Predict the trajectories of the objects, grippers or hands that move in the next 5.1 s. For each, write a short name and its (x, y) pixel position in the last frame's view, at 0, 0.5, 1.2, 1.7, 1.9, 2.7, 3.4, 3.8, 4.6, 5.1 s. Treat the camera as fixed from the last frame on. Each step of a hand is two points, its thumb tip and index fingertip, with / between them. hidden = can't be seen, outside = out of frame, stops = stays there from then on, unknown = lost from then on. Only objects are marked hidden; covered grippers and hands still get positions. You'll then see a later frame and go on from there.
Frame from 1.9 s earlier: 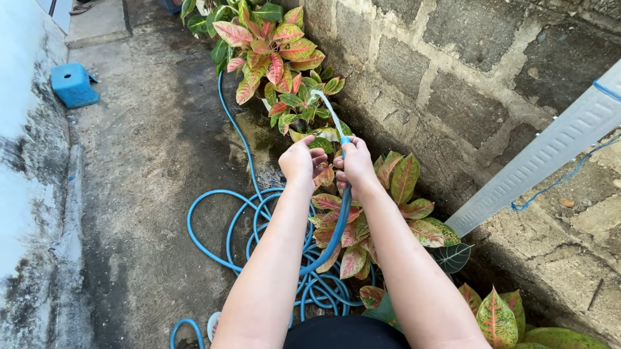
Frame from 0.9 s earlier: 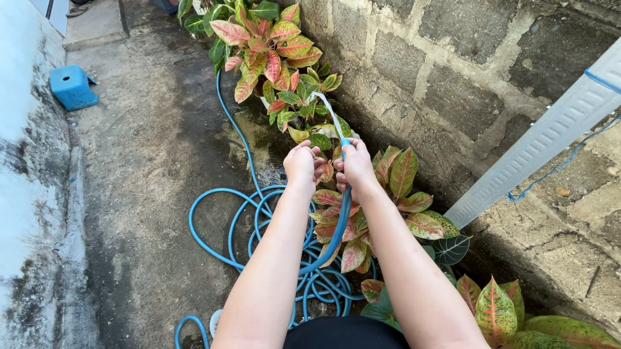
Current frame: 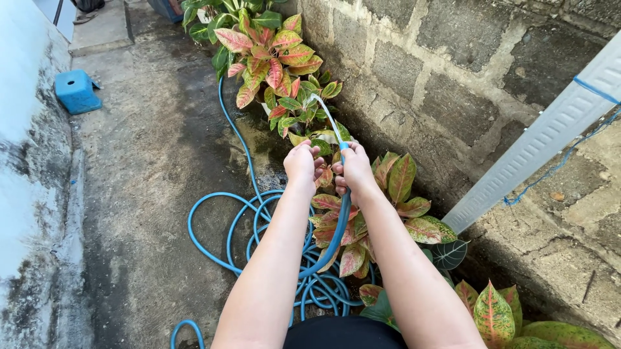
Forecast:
blue garden hose: (341, 228) (341, 231) (340, 231) (341, 227) (341, 224) (345, 216) stops
left hand: (307, 150)/(309, 140) (309, 151)/(312, 142) (312, 149)/(315, 140) (311, 146)/(314, 137) (311, 144)/(315, 135) (315, 138)/(318, 131) (319, 140)/(321, 132) stops

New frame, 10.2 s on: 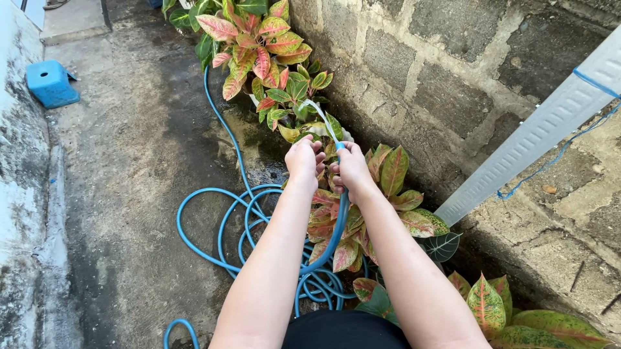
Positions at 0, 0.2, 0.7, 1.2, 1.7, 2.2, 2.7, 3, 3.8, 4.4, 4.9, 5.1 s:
blue garden hose: (341, 224) (338, 225) (321, 224) (290, 230) (279, 228) (270, 232) (266, 235) (270, 237) (315, 250) (338, 261) (335, 263) (334, 265)
left hand: (309, 144)/(312, 135) (308, 146)/(311, 136) (296, 142)/(299, 133) (268, 141)/(273, 133) (259, 142)/(266, 134) (259, 141)/(265, 135) (258, 144)/(267, 138) (262, 147)/(270, 140) (293, 159)/(299, 150) (307, 168)/(311, 158) (305, 169)/(310, 161) (304, 170)/(309, 163)
right hand: (341, 149)/(337, 147) (340, 149)/(335, 146) (325, 143)/(323, 140) (293, 145)/(290, 143) (281, 147)/(280, 144) (281, 150)/(282, 147) (279, 153)/(280, 150) (282, 156)/(282, 153) (328, 167)/(324, 159) (348, 180)/(342, 172) (340, 182)/(336, 176) (338, 185)/(334, 178)

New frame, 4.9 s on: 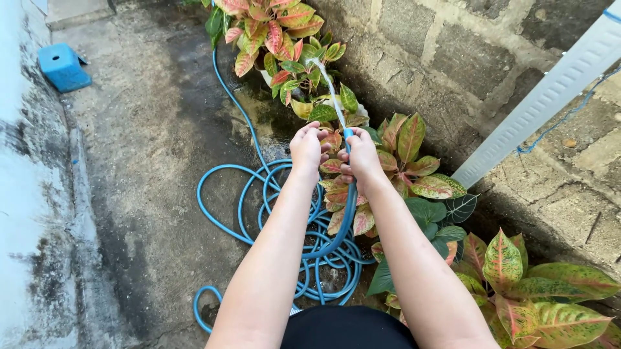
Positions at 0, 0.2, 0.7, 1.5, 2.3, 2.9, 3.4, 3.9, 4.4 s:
left hand: (314, 130)/(318, 123) (313, 131)/(318, 124) (313, 130)/(317, 122) (316, 127)/(324, 123) (332, 124)/(335, 128) (314, 117)/(317, 129) (302, 123)/(310, 128) stops

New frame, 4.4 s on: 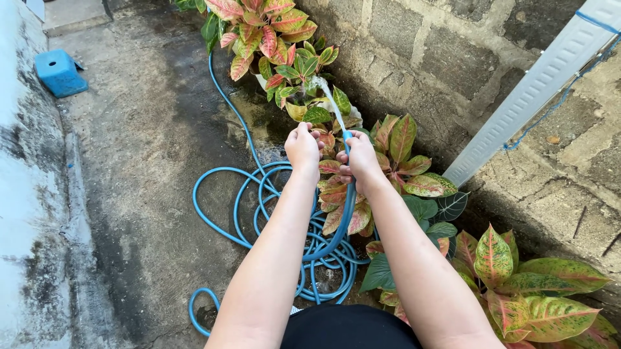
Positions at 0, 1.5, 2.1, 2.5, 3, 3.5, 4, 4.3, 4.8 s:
left hand: (304, 124)/(312, 125) (306, 124)/(315, 124) (315, 121)/(322, 124) (318, 120)/(322, 131) (322, 119)/(323, 123) (319, 118)/(320, 122) (318, 116)/(323, 120) (303, 117)/(321, 123) (297, 119)/(311, 121)

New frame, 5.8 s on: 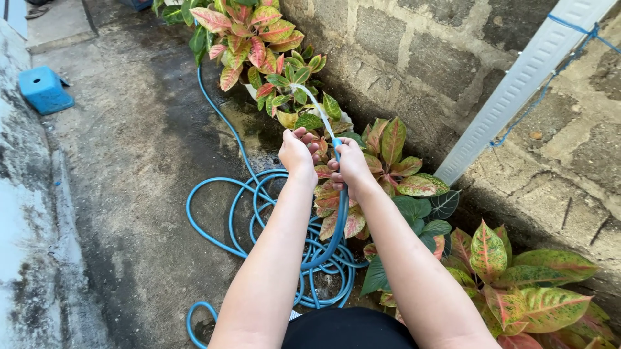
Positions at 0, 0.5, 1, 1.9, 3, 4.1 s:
left hand: (287, 131)/(303, 130) (292, 130)/(308, 130) (299, 132)/(303, 133) (300, 138)/(309, 130) (303, 140)/(307, 132) (307, 139)/(311, 132)

